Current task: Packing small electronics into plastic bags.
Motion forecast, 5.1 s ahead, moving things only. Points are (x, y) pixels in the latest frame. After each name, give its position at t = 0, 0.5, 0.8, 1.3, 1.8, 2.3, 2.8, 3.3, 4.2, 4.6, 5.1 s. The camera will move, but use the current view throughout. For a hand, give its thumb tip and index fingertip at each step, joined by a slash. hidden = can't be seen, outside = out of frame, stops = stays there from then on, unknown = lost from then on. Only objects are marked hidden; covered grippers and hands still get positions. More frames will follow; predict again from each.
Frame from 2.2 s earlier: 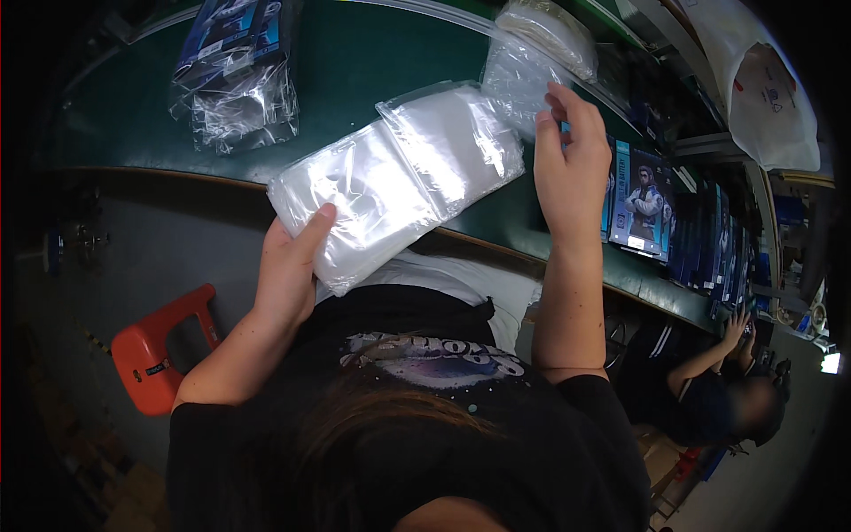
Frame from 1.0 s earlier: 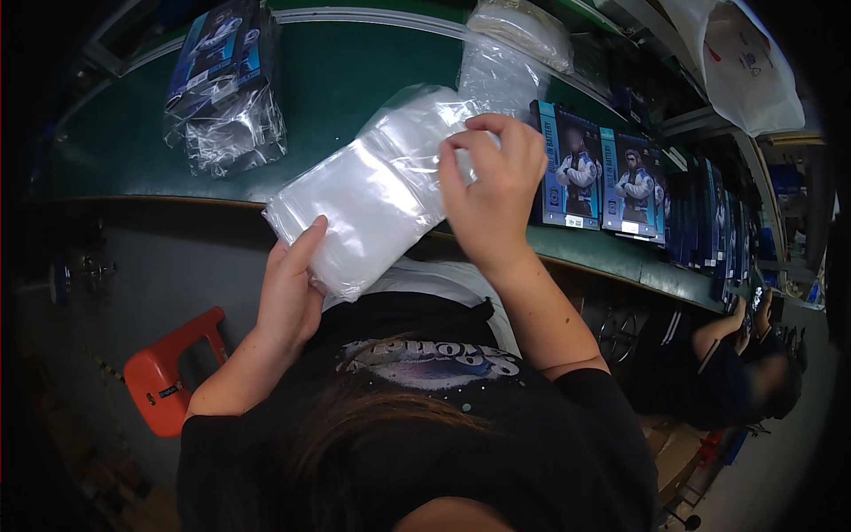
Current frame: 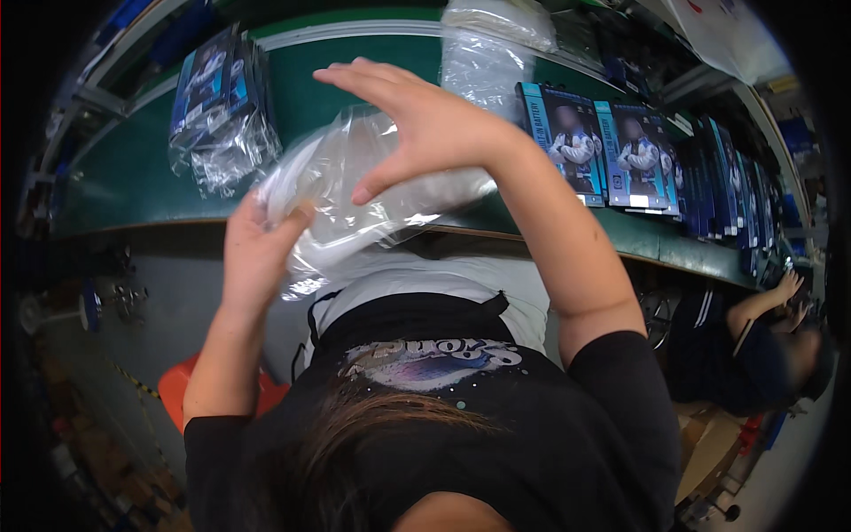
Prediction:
stack of clear plastic bags: (366, 186) (379, 100) (451, 63) (481, 67) (483, 67) (485, 68) (482, 78) stops
folded bundle of plastic bags: (499, 20) (499, 20) (499, 20) hidden hidden hidden outside (563, 14) (478, 7) stops
single clear plastic bag: hidden hidden hidden hidden hidden hidden hidden hidden (551, 88) (535, 64) (445, 115)
left hand: (313, 206)/(308, 173) (354, 14)/outside (459, 0)/outside (476, 142)/(500, 85) (475, 139)/(489, 88) stops
right hand: (365, 177)/(334, 85) (410, 105)/(399, 90) (468, 55)/(468, 45) (496, 68)/(497, 67) (529, 49)/(542, 39) (522, 26)/(530, 40) outside (621, 33)/(615, 31) (561, 67)/(562, 76) (598, 51)/(582, 48) (513, 190)/(558, 139)

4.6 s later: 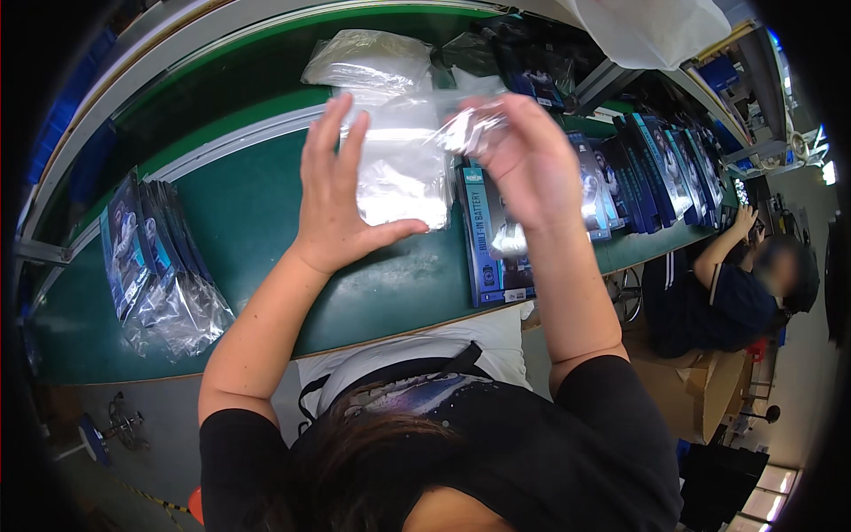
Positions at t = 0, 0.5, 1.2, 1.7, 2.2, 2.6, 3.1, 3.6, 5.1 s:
single clear plastic bag: (445, 140) (367, 220) (299, 244) (289, 243) (308, 223) (302, 221) (302, 220) (295, 217) (294, 236)
blue battery box: (497, 239) (499, 219) (513, 263) (384, 373) (386, 360) (381, 354) (372, 361) (373, 373) (387, 352)
left hand: (421, 215)/(390, 123) (339, 312)/(358, 298) (326, 314)/(326, 307) (317, 316)/(317, 307) (293, 299)/(298, 289) (287, 298)/(293, 290) (292, 296)/(295, 286) (283, 284)/(276, 272) (301, 310)/(306, 293)
right hand: (510, 103)/(493, 105) (455, 268)/(486, 205) (521, 249)/(478, 226) (385, 342)/(346, 310) (385, 340)/(358, 290) (379, 334)/(360, 279) (376, 346)/(352, 285) (373, 345)/(335, 306) (381, 337)/(360, 271)

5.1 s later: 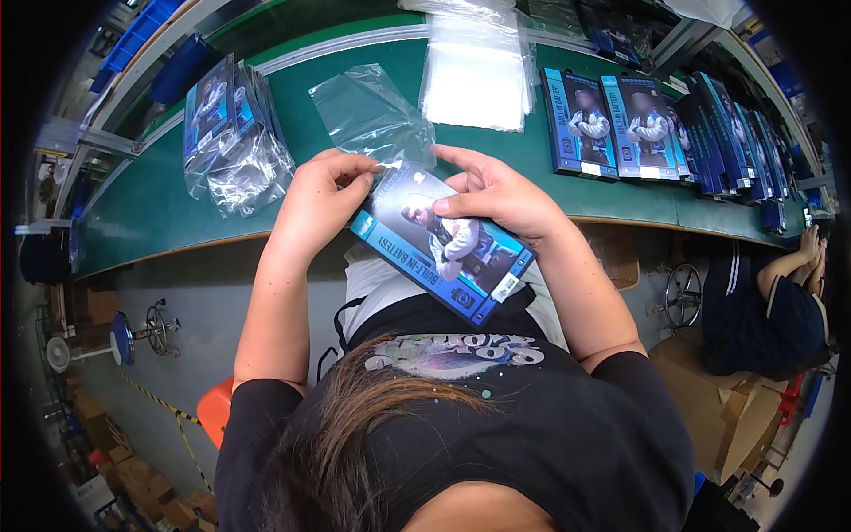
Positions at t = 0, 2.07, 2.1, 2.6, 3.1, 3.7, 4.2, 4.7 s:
single clear plastic bag: (374, 120) (423, 143) (418, 143) (161, 108) (230, 120) (225, 130) (240, 139) (227, 132)
blue battery box: (441, 242) (424, 136) (420, 135) (151, 101) (232, 105) (226, 113) (241, 121) (229, 115)
pile of bagged blue boxes: (235, 133) (235, 133) (235, 133) (235, 133) (235, 133) (237, 140) (251, 151) (248, 148)
left hand: (365, 178)/(374, 167) (370, 207)/(391, 183) (371, 208)/(387, 177) (167, 154)/(141, 105) (155, 117)/(163, 104) (203, 100)/(219, 104) (219, 116)/(236, 121) (354, 135)/(366, 94)
right hand: (439, 210)/(431, 160) (412, 267)/(365, 199) (432, 234)/(402, 168) (468, 56)/(458, 40) (281, 70)/(301, 73) (242, 45)/(273, 70) (279, 85)/(298, 110) (525, 116)/(585, 89)

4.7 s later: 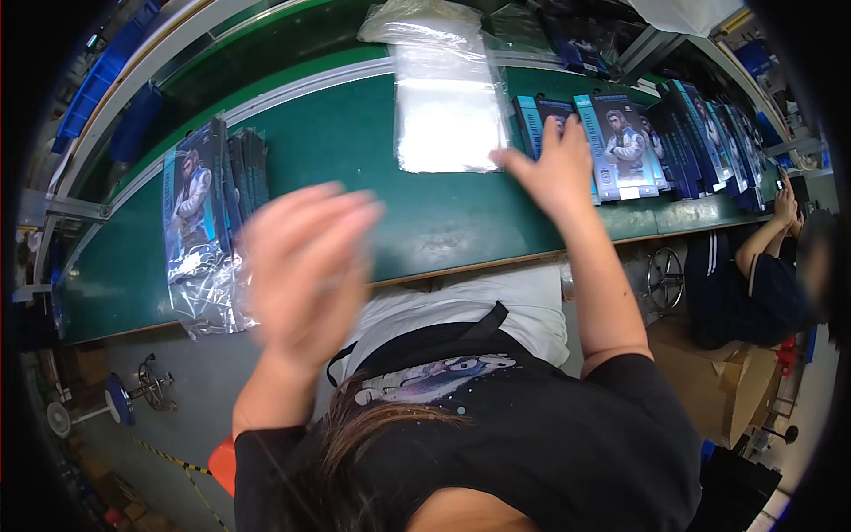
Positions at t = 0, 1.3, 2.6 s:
blue battery box: (551, 140) (483, 278) (472, 259)
left hand: (339, 223)/(347, 180) (427, 175)/(430, 162) (392, 205)/(401, 179)
right hand: (498, 149)/(555, 110) (504, 221)/(462, 203) (479, 231)/(485, 180)

